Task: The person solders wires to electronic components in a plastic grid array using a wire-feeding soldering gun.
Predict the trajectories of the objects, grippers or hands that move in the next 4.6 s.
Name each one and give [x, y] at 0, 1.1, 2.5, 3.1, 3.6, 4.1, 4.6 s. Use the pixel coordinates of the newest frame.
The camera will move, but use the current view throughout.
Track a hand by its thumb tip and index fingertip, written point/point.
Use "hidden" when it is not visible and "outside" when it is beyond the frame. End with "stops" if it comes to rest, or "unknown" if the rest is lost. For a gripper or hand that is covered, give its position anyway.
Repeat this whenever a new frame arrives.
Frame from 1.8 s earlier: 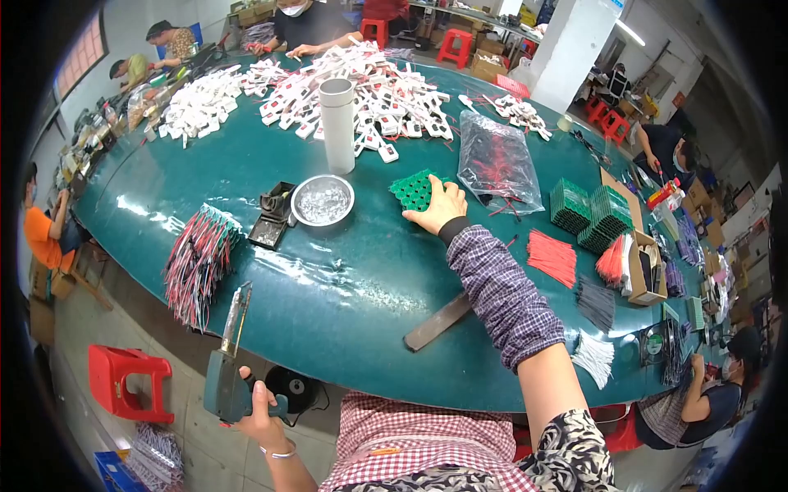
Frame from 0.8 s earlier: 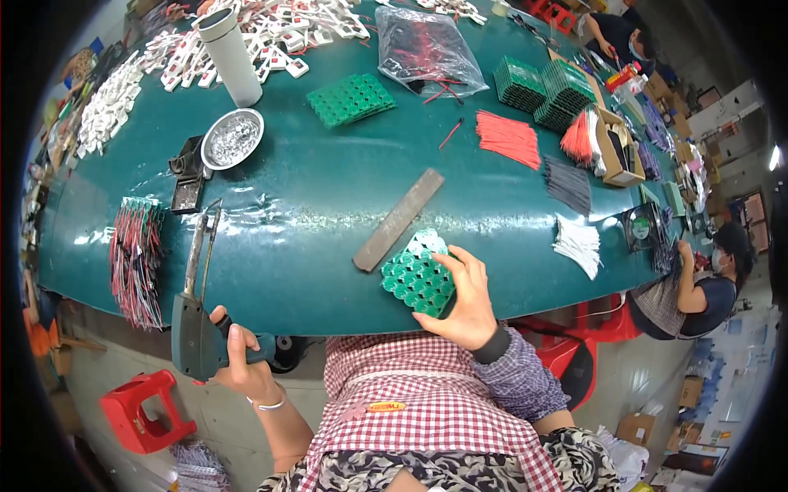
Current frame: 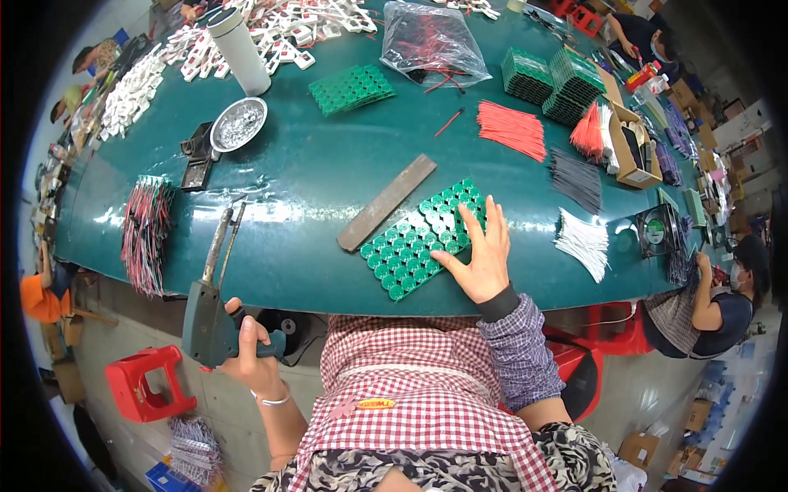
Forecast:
dark green soldering gun: [207, 315] [276, 293] [278, 279] [282, 275] [285, 271] [251, 273] [279, 281]
green circuit board panel: [401, 256] [388, 267] [383, 274] [380, 279] [384, 276] [375, 267] [375, 267]
green circuit board panel: [453, 214] [444, 208] [429, 231] [426, 238] [430, 236] [442, 215] [442, 215]
left hand: [246, 319]/[216, 300] [314, 309]/[298, 290] [316, 298]/[305, 275] [320, 296]/[305, 271] [324, 291]/[307, 267] [282, 292]/[274, 271] [314, 305]/[301, 280]
right hand: [436, 252]/[466, 207] [428, 282]/[396, 253] [435, 202]/[417, 174] [441, 202]/[425, 173] [442, 202]/[428, 172] [569, 263]/[578, 239] [569, 248]/[572, 243]

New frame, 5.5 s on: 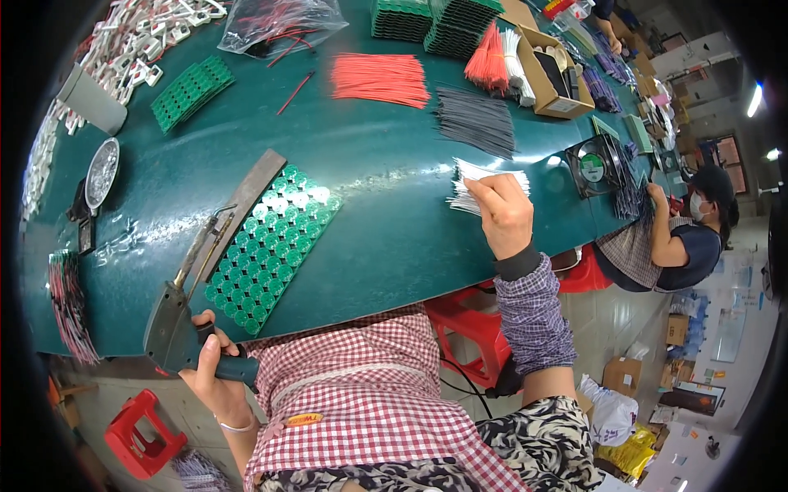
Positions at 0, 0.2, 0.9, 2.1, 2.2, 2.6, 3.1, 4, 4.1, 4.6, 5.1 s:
dark green soldering gun: [171, 322] [172, 324] [227, 313] [280, 313] [273, 321] [267, 321] [261, 323] [274, 326] [274, 326] [264, 335] [260, 339]
small bunch of white wires: [470, 182] [460, 177] [359, 214] [349, 222] [349, 223] [348, 223] [348, 222] [338, 233] stops
left hand: [210, 337]/[185, 309] [212, 339]/[187, 310] [265, 340]/[240, 304] [294, 333]/[285, 315] [289, 337]/[280, 319] [286, 337]/[276, 313] [283, 339]/[269, 315] [289, 345]/[280, 327] [289, 344]/[279, 328] [284, 350]/[273, 330] [282, 355]/[269, 334]
right hand: [475, 192]/[470, 183] [469, 192]/[461, 179] [377, 221]/[360, 207] [366, 231]/[352, 214] [366, 231]/[352, 214] [366, 231]/[352, 214] [366, 231]/[354, 211] [357, 250]/[343, 226] [356, 241]/[343, 227] stops

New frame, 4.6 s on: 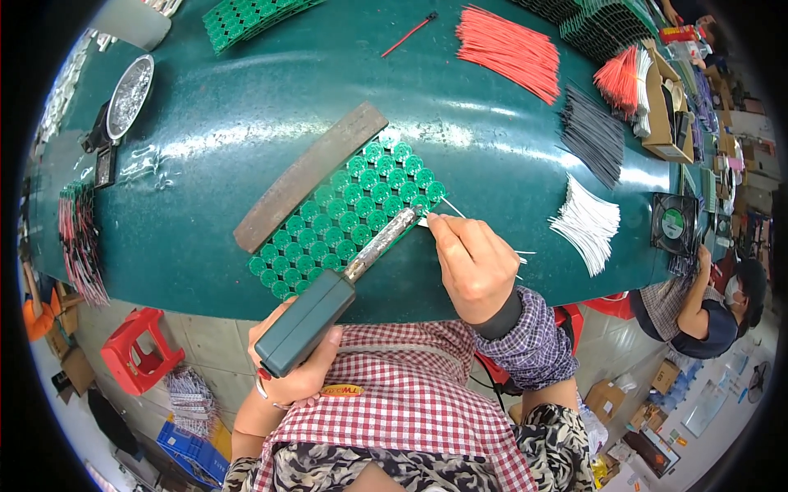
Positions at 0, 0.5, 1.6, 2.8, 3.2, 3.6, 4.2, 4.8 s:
dark green soldering gun: [314, 315] [307, 316] [304, 328] [305, 323] [297, 321] [291, 317] [278, 318] [311, 327]
small bunch of white wires: [426, 221] [428, 224] hidden [415, 231] [413, 231] [415, 229] [409, 239] [401, 238]
left hand: [334, 334]/[326, 312] [329, 337]/[318, 312] [326, 344]/[318, 325] [327, 340]/[319, 320] [323, 344]/[309, 313] [322, 341]/[307, 311] [317, 346]/[299, 310] [328, 346]/[320, 330]

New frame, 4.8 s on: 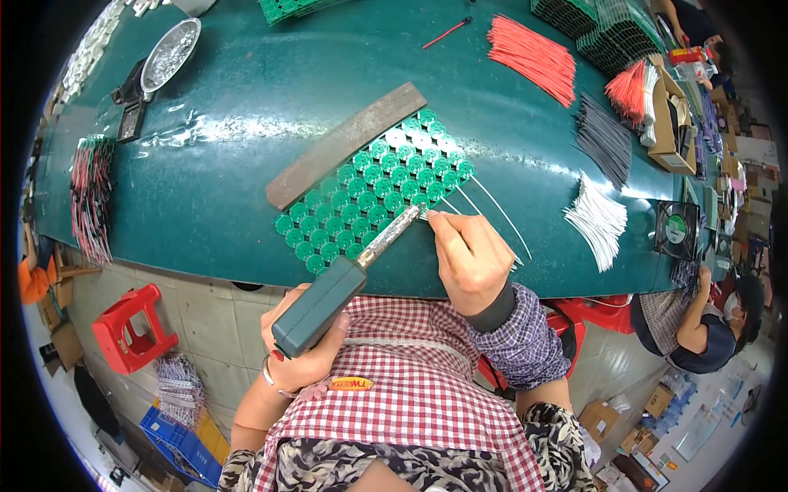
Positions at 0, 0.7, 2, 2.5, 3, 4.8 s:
dark green soldering gun: [326, 300] [312, 308] [313, 316] [308, 323] [300, 321] [305, 329]
small bunch of white wires: [427, 215] [426, 217] [412, 225] [411, 228] hidden hidden
left hand: [342, 322]/[336, 303] [334, 327]/[328, 307] [329, 334]/[324, 314] [329, 338]/[322, 318] [325, 339]/[318, 319] [324, 346]/[317, 329]
right hand: [443, 230]/[436, 213] [442, 232]/[436, 213] [430, 238]/[420, 223] [429, 239]/[422, 223] unknown

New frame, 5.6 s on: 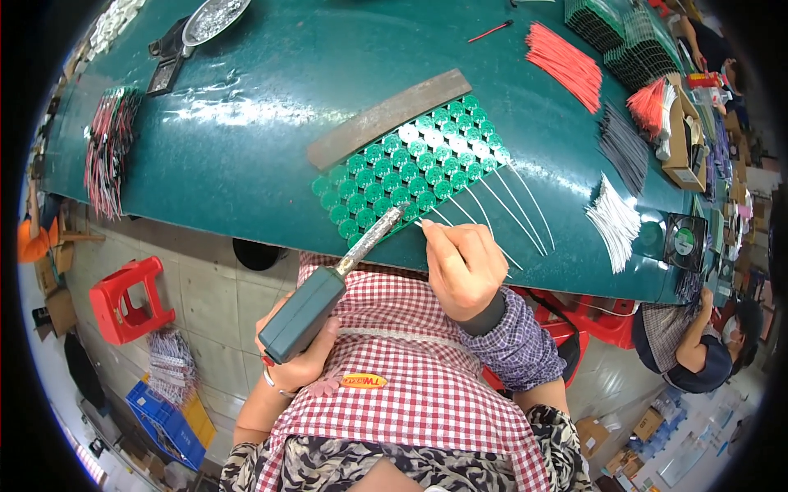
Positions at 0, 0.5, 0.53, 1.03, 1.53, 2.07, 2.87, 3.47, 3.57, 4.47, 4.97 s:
dark green soldering gun: [309, 306] [320, 308] [320, 308] [303, 314] [300, 314] [306, 317] [296, 329] [297, 327] [297, 329] [294, 338] [267, 323]
small bunch of white wires: [421, 223] [419, 221] [418, 221] [418, 219] [417, 223] [405, 229] [406, 227] [400, 233] [398, 234] [394, 232] [475, 224]
left hand: [331, 327]/[322, 303] [335, 329]/[329, 311] [335, 328]/[330, 310] [326, 331]/[318, 310] [326, 330]/[317, 305] [324, 336]/[317, 319] [319, 340]/[311, 321] [319, 342]/[309, 322] [319, 343]/[308, 324] [316, 345]/[306, 330] [298, 333]/[283, 308]
right hand: [437, 238]/[432, 222] [431, 240]/[425, 220] [431, 240]/[425, 220] [432, 238]/[425, 218] [431, 244]/[425, 224] [417, 244]/[407, 233] [420, 243]/[407, 231] [410, 248]/[404, 237] [409, 246]/[398, 241] [402, 248]/[395, 236] [416, 257]/[415, 243]

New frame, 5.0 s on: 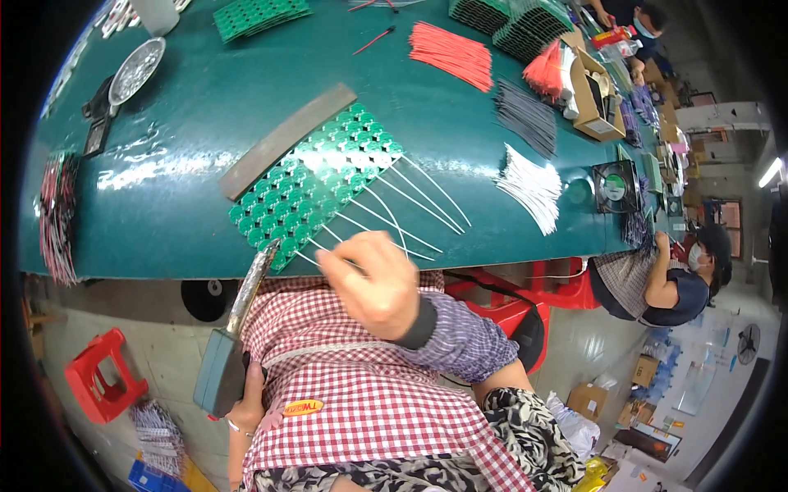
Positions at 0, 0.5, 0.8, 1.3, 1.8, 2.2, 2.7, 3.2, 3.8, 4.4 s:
dark green soldering gun: [222, 362] [221, 352] [222, 351] [234, 358] [238, 369] [255, 364] [250, 376] [230, 364] [204, 327] [203, 297]
single white wire: hidden [506, 186] [503, 186] [453, 189] [328, 271] [330, 271] [330, 271] [328, 271] [331, 278] [339, 284]
left hand: [253, 366]/[233, 344] [247, 355]/[228, 334] [253, 358]/[241, 338] [263, 361]/[252, 344] [265, 373]/[251, 359] [275, 376]/[262, 365] [271, 379]/[258, 368] [265, 370]/[251, 355] [242, 339]/[212, 309] [245, 312]/[214, 275]
right hand: [336, 264]/[328, 249] [506, 194]/[511, 190] [504, 191]/[511, 189] [454, 200]/[454, 192] [306, 269]/[308, 266] [307, 267]/[311, 266] [306, 263]/[308, 263] [306, 268]/[309, 266] [334, 287]/[331, 275] [414, 258]/[417, 243]

